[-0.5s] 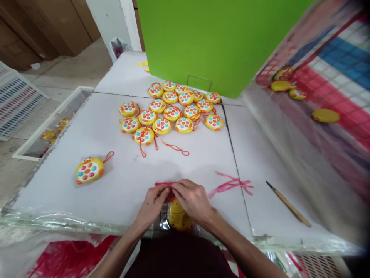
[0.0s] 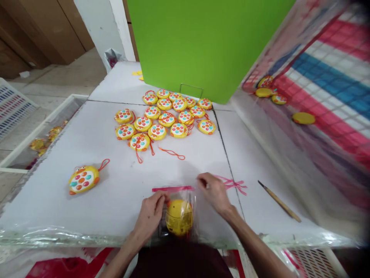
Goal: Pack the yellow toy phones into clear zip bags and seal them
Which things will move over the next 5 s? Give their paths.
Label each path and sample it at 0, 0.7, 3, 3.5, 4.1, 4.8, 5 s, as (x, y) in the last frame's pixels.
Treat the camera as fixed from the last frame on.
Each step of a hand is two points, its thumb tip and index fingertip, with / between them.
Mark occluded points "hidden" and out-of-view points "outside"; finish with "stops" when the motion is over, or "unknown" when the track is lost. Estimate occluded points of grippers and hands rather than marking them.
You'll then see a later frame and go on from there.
yellow toy phone with orange cord: (206, 127) (206, 127) (204, 125) (173, 177) (168, 188) (174, 188) (181, 184)
right hand: (202, 182)/(198, 183) (189, 183)/(186, 185) (205, 133)/(202, 121) (176, 182)/(172, 172) (167, 193)/(164, 185) (179, 189)/(181, 183) (185, 184)/(189, 179)

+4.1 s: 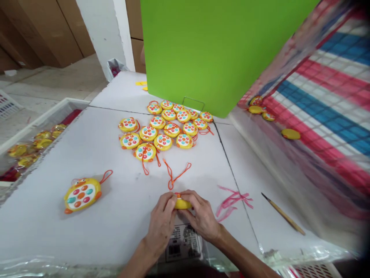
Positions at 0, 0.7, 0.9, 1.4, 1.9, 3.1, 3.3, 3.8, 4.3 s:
yellow toy phone with orange cord: (182, 203) (185, 205) (190, 201) (200, 213) (200, 234) (178, 213) (174, 239) (175, 240) (176, 242)
clear plastic bag with label: (182, 240) (182, 240) (182, 240) (182, 240) (184, 246) (175, 243) (175, 236) (176, 238) (176, 242)
pink seal backing strip: (174, 204) (174, 204) (174, 204) (174, 204) (176, 201) (164, 207) (178, 202) (199, 210) (222, 218)
left hand: (172, 207)/(179, 197) (180, 220)/(185, 218) (182, 220)/(186, 216) (183, 220)/(185, 214) (179, 218)/(185, 210) (159, 208)/(160, 213) (163, 204)/(163, 212) (165, 206)/(167, 210) (164, 212)/(171, 216)
right hand: (181, 208)/(178, 200) (193, 204)/(193, 197) (200, 199)/(201, 192) (208, 211)/(205, 208) (210, 242)/(202, 222) (191, 214)/(186, 197) (181, 222)/(177, 222) (177, 216)/(179, 223) (165, 210)/(164, 213)

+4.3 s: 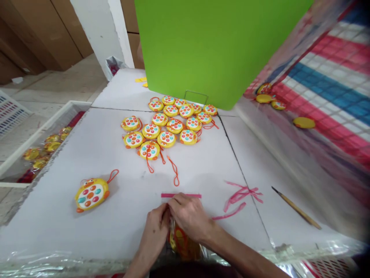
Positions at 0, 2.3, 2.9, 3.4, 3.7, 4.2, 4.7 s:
yellow toy phone with orange cord: (184, 241) (15, 80) hidden hidden hidden hidden hidden
yellow toy phone with orange cord: (188, 137) (188, 137) (185, 135) (187, 188) (190, 200) (184, 189) (199, 222)
clear plastic bag with label: (184, 239) (13, 80) hidden hidden hidden hidden hidden
clear plastic bag with label: hidden (182, 217) (182, 217) (187, 222) (188, 227) (190, 231) (183, 236)
pink seal backing strip: hidden (175, 191) (175, 191) (164, 198) (165, 198) (164, 202) (172, 199)
left hand: (171, 209)/(178, 213) (143, 188)/(147, 178) (176, 208)/(179, 206) (174, 210)/(173, 195) (178, 209)/(182, 199) (182, 213)/(187, 211) (173, 215)/(176, 205)
right hand: (172, 208)/(171, 211) (247, 183)/(239, 180) (188, 143)/(181, 131) (190, 196)/(185, 180) (196, 200)/(195, 191) (192, 192)/(188, 183) (208, 224)/(201, 212)

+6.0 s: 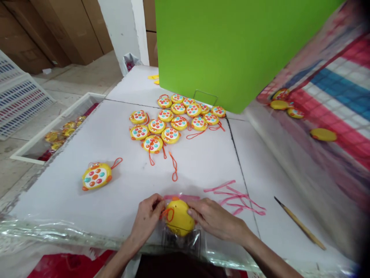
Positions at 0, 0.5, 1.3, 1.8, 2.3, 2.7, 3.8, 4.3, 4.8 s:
yellow toy phone with orange cord: (180, 217) (178, 236) (175, 236) (173, 233) (170, 237) (172, 239) (177, 229) (178, 232) (32, 94)
clear plastic bag with label: (182, 229) (178, 233) (177, 233) (176, 232) (173, 236) (175, 240) (177, 227) (179, 233) (23, 91)
pink seal backing strip: (182, 197) (181, 199) (169, 197) (181, 203) (196, 209) (214, 217) stops
left hand: (165, 202)/(164, 209) (163, 203)/(165, 206) (167, 206)/(171, 205) (165, 206)/(160, 213) (164, 208)/(161, 216) (165, 209)/(170, 216) (162, 208)/(162, 210) (161, 216)/(157, 221) (95, 185)/(91, 174)
right hand: (188, 213)/(183, 216) (180, 232)/(183, 230) (175, 201)/(173, 208) (174, 206)/(172, 214) (172, 212)/(174, 216) (166, 208)/(164, 210) (192, 204)/(193, 203) (200, 209)/(195, 213) (170, 163)/(165, 154)

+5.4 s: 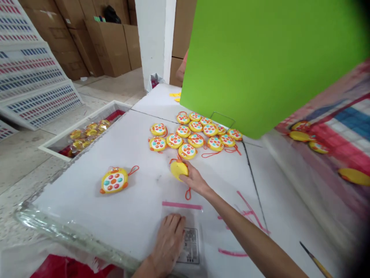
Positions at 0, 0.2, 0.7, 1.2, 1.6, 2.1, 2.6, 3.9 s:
yellow toy phone with orange cord: (179, 169) (193, 188) (202, 208) (205, 212) (209, 238) (192, 223) (197, 237) (196, 262)
clear plastic bag with label: (183, 239) (183, 239) (183, 239) (183, 239) (188, 248) (197, 259) (204, 263) (204, 255)
pink seal backing strip: (182, 205) (182, 205) (182, 205) (182, 205) (187, 213) (181, 219) (192, 221) (251, 250)
left hand: (180, 228)/(186, 219) (182, 225)/(188, 215) (183, 228)/(190, 224) (181, 229)/(188, 223) (181, 227)/(187, 217) (190, 243)/(191, 247) (180, 219)/(180, 227) (180, 225)/(180, 228)
right hand: (181, 176)/(178, 162) (194, 191)/(190, 176) (208, 212)/(201, 202) (212, 213)/(206, 203) (218, 242)/(209, 223) (200, 233)/(194, 215) (207, 234)/(196, 220) (272, 239)/(272, 244)

